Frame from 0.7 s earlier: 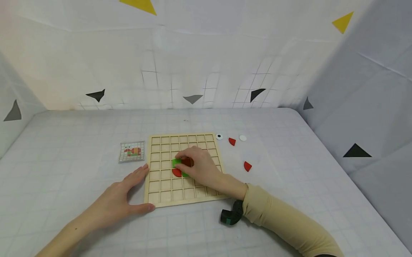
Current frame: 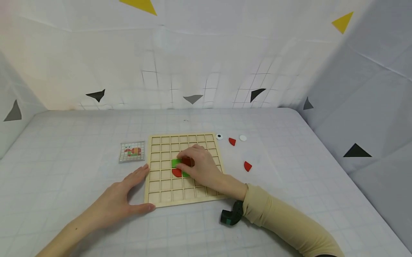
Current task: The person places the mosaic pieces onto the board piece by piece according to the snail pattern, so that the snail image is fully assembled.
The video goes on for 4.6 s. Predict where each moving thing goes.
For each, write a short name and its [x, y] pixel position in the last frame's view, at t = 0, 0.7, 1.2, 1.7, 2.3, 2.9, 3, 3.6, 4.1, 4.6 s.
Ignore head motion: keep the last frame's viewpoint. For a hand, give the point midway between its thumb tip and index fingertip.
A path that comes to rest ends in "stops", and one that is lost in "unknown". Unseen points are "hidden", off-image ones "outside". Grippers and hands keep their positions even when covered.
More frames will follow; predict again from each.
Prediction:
red quarter-circle mosaic piece: [232, 141] [232, 141] [232, 141] [232, 141] [229, 141] [229, 141] [229, 141] [230, 142] [217, 145] [186, 153]
right hand: [181, 163] [184, 162] [229, 142] [237, 140] [235, 141] [234, 142] [234, 142] [234, 143] [221, 146] [189, 154]

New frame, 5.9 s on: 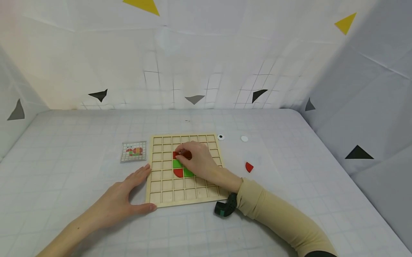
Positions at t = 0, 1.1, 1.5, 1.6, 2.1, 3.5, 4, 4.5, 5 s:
red quarter-circle mosaic piece: [249, 167] [249, 167] [249, 166] [249, 166] [246, 165] [204, 151] [179, 152] [168, 155] [168, 156]
right hand: [180, 154] [243, 161] [251, 166] [252, 166] [253, 165] [210, 150] [185, 150] [173, 155] [173, 155]

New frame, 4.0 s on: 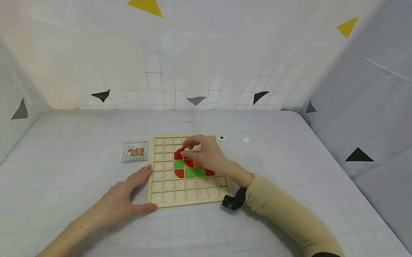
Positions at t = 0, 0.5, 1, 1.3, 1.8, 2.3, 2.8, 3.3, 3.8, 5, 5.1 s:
red quarter-circle mosaic piece: [180, 152] [169, 156] stops
right hand: [186, 151] [174, 155] [175, 156] [174, 156] [175, 155] [214, 142] [247, 139] stops

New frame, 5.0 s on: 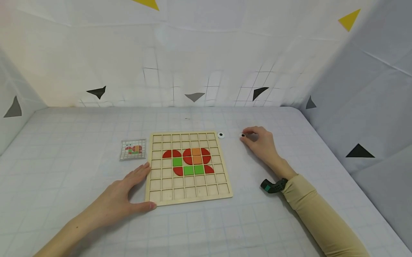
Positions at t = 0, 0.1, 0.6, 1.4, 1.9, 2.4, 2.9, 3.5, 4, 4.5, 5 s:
round white eye piece: [243, 135] [243, 135] [233, 134] [188, 140] [176, 143] stops
right hand: [247, 135] [246, 135] [237, 134] [192, 140] [179, 143] [179, 144] [180, 144] [218, 133] [227, 135] stops

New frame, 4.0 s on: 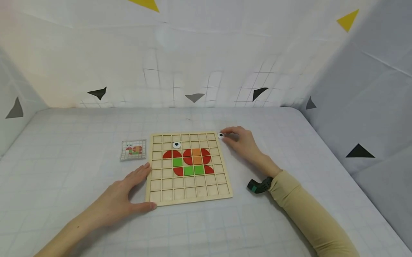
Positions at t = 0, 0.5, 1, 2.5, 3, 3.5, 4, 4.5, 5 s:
round white eye piece: [221, 136] [222, 136] [221, 136] [211, 133] [192, 134] [176, 138] [168, 143] [167, 145] [166, 146]
right hand: [227, 135] [227, 136] [227, 137] [216, 133] [196, 134] [180, 138] [172, 143] stops

